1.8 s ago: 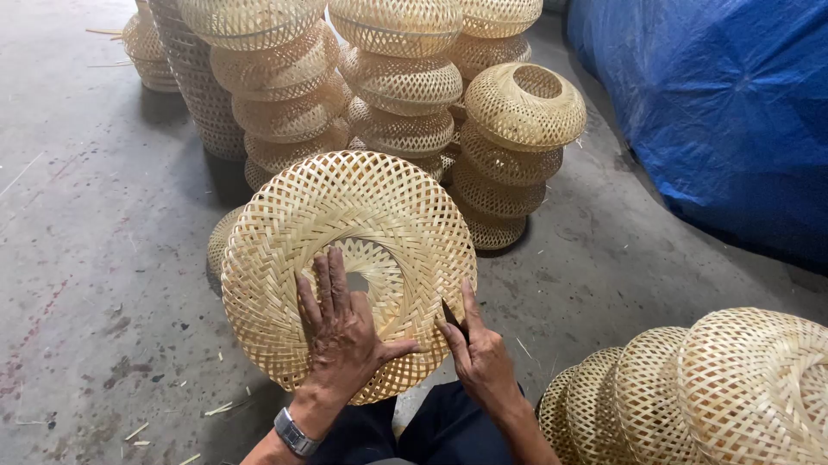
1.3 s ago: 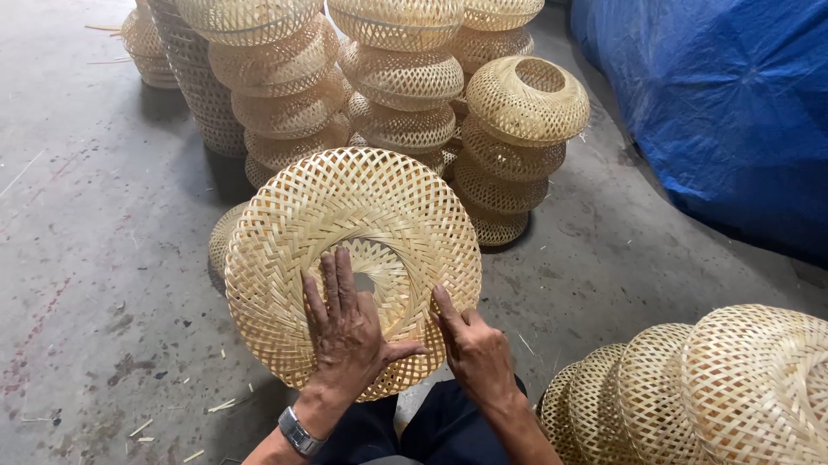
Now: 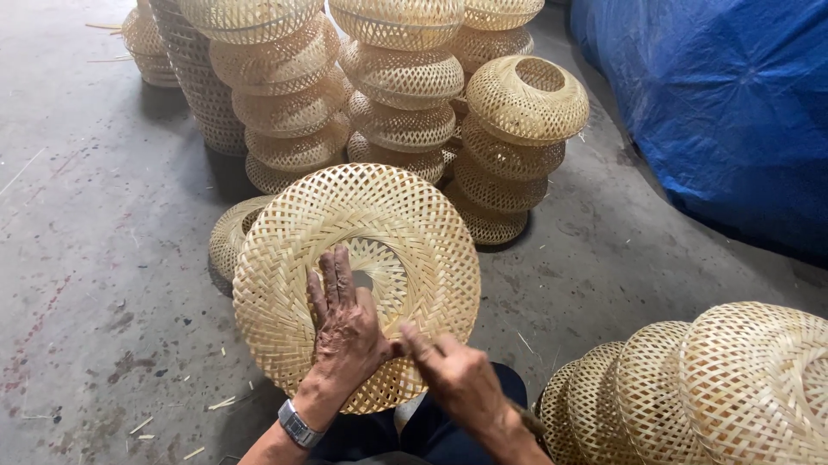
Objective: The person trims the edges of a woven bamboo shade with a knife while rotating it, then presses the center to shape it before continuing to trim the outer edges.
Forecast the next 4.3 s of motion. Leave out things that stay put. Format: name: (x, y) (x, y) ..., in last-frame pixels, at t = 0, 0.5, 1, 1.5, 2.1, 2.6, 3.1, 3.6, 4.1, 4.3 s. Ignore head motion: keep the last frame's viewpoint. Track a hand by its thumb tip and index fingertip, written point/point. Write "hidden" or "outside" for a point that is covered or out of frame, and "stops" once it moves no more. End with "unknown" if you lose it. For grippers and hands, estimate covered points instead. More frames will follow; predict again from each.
woven bamboo shade: (357, 285) (361, 279) (367, 273) (373, 276) (365, 275) (365, 258) (378, 271) stops
long-handled knife: (485, 386) (568, 342) (469, 333) (465, 338) (584, 407) (519, 358) (516, 364) (523, 373) (473, 358) (467, 348)
left hand: (414, 329)/(359, 305) (419, 340)/(354, 301) (428, 347)/(362, 302) (436, 349)/(371, 293) (421, 338)/(361, 290) (433, 337)/(369, 291) (434, 350)/(373, 287) (439, 351)/(375, 296) (439, 338)/(376, 288) (440, 340)/(376, 285)
right hand: (411, 357)/(402, 324) (555, 315)/(586, 294) (447, 327)/(465, 271) (438, 324)/(438, 287) (526, 335)/(543, 313) (448, 331)/(469, 273) (455, 334)/(439, 294) (457, 338)/(443, 299) (439, 344)/(445, 299) (444, 335)/(464, 281)

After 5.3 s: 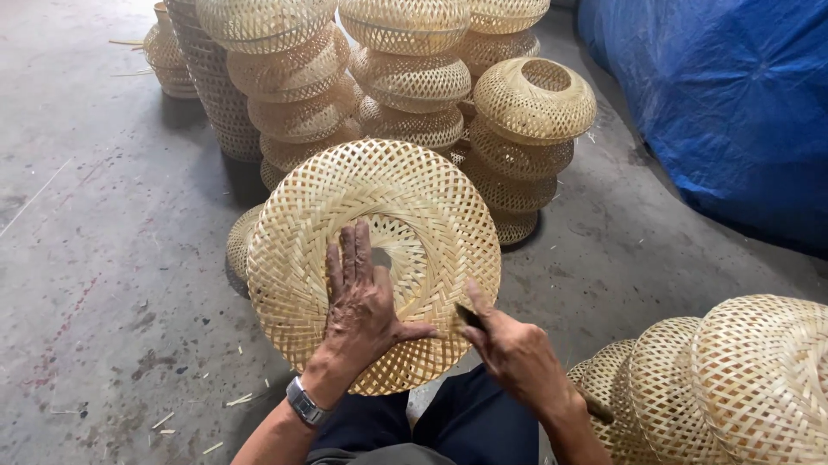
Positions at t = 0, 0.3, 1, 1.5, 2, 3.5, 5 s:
woven bamboo shade: (374, 266) (379, 255) (380, 255) (389, 265) (396, 302) (400, 306) (387, 304)
long-handled knife: (530, 362) (522, 349) (519, 351) (500, 363) (506, 361) (503, 372) (497, 396)
left hand: (439, 333)/(374, 277) (449, 335)/(385, 275) (435, 339)/(382, 273) (406, 295)/(388, 268) (441, 345)/(387, 270) (432, 347)/(387, 295) (394, 309)/(364, 283)
right hand: (465, 334)/(471, 282) (442, 337)/(446, 275) (446, 331)/(427, 294) (431, 351)/(413, 316) (473, 324)/(470, 288) (429, 343)/(426, 299) (466, 339)/(473, 316)

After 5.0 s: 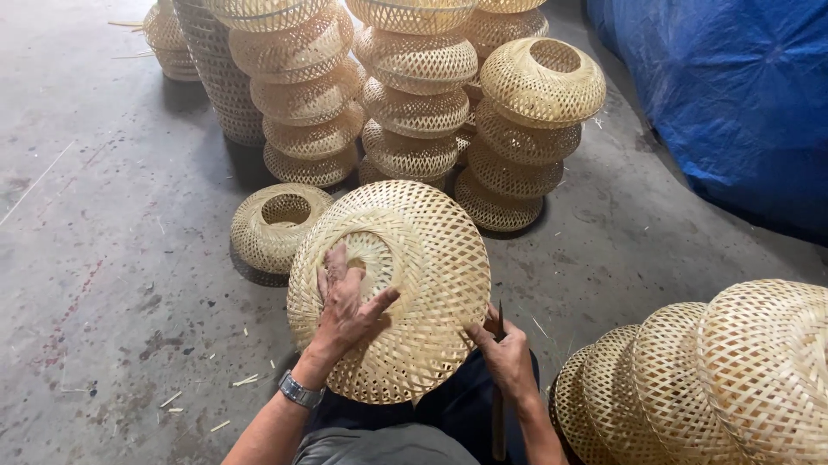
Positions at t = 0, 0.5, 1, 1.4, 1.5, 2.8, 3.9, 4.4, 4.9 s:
woven bamboo shade: (389, 289) (382, 270) (385, 271) (376, 268) (377, 266) (397, 269) (391, 251) (395, 263) (397, 262)
long-handled knife: (498, 381) (537, 360) (531, 351) (530, 354) (532, 360) (521, 352) (499, 371) (527, 381) (539, 358)
left hand: (396, 294)/(367, 268) (411, 286)/(361, 251) (408, 284)/(364, 254) (398, 271)/(357, 258) (400, 269)/(357, 260) (401, 281)/(406, 267) (419, 266)/(370, 253) (393, 258)/(362, 252) (393, 258)/(363, 252)
right hand: (469, 325)/(476, 302) (472, 328)/(483, 278) (463, 323)/(450, 288) (484, 319)/(491, 278) (472, 325)/(482, 277) (502, 326)/(526, 293) (437, 323)/(438, 284) (537, 318)/(521, 309) (485, 312)/(506, 265)

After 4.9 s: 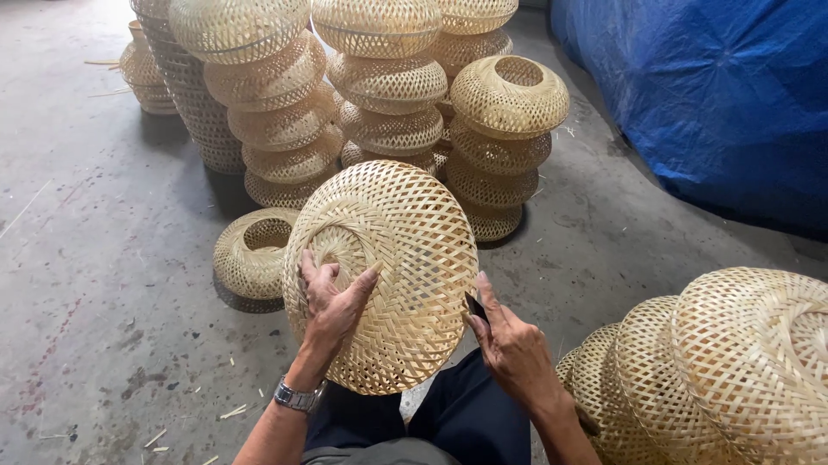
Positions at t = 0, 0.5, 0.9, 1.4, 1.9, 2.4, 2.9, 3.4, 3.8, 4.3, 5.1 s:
woven bamboo shade: (380, 276) (381, 281) (376, 270) (379, 282) (385, 271) (390, 265) (379, 250) (364, 234) (375, 266) stops
long-handled knife: (524, 360) (539, 355) (516, 380) (519, 369) (486, 391) (490, 344) (512, 364) (517, 359) (513, 357) (485, 336) (513, 352)
left hand: (376, 272)/(348, 269) (379, 269)/(357, 268) (383, 266)/(354, 272) (383, 262)/(361, 271) (355, 250)/(350, 277) (351, 254)/(354, 268) (359, 249)/(337, 253) (368, 254)/(335, 256) (366, 250)/(345, 267) (376, 264)/(356, 247) (386, 265)/(343, 256)
right hand: (469, 320)/(486, 272) (477, 327)/(458, 292) (457, 347)/(453, 315) (466, 329)/(480, 282) (432, 371)/(420, 331) (469, 330)/(482, 287) (450, 326)/(468, 272) (446, 321)/(463, 267) (449, 324)/(439, 284) (455, 323)/(468, 273) (452, 310)/(445, 273)

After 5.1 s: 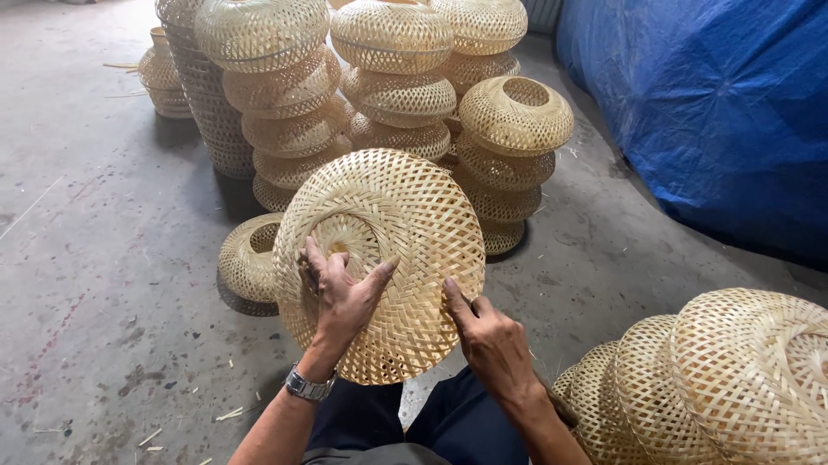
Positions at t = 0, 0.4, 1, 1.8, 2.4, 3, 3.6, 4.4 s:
woven bamboo shade: (379, 265) (379, 265) (371, 255) (364, 281) (372, 293) (384, 271) (360, 249) (338, 226)
long-handled knife: (515, 359) (507, 368) (444, 321) (454, 330) (510, 385) (479, 378) (466, 323) (458, 311)
left hand: (393, 269)/(351, 259) (406, 277)/(362, 271) (407, 279)/(363, 267) (394, 293)/(349, 287) (375, 286)/(354, 296) (366, 280)/(341, 287) (378, 290)/(331, 277) (388, 294)/(327, 279)
right hand: (456, 316)/(450, 279) (458, 329)/(453, 296) (426, 313)/(446, 265) (432, 303)/(435, 274) (497, 317)/(494, 303) (445, 339)/(466, 307) (449, 311)/(466, 272) (441, 304)/(449, 268)

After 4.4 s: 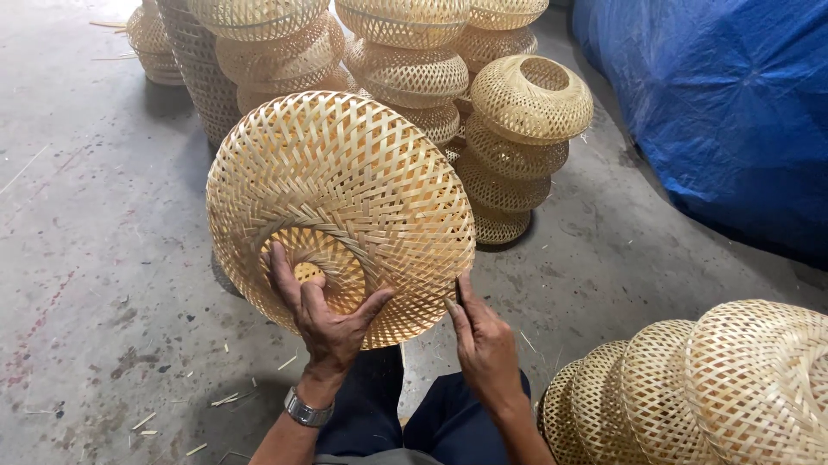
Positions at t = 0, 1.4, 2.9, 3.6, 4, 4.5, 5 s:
woven bamboo shade: (340, 221) (323, 223) (368, 269) (356, 242) (354, 240) (353, 247) (353, 261)
long-handled knife: (467, 316) (473, 379) (529, 371) (463, 321) (462, 321) (456, 326) (531, 354)
left hand: (393, 295)/(328, 278) (375, 299)/(310, 288) (361, 275)/(326, 277) (392, 282)/(339, 273) (394, 283)/(338, 277) (394, 286)/(338, 280) (384, 284)/(335, 287)
right hand: (449, 307)/(459, 270) (463, 302)/(471, 269) (522, 312)/(532, 288) (445, 311)/(471, 268) (446, 311)/(465, 268) (440, 311)/(449, 272) (532, 298)/(547, 271)

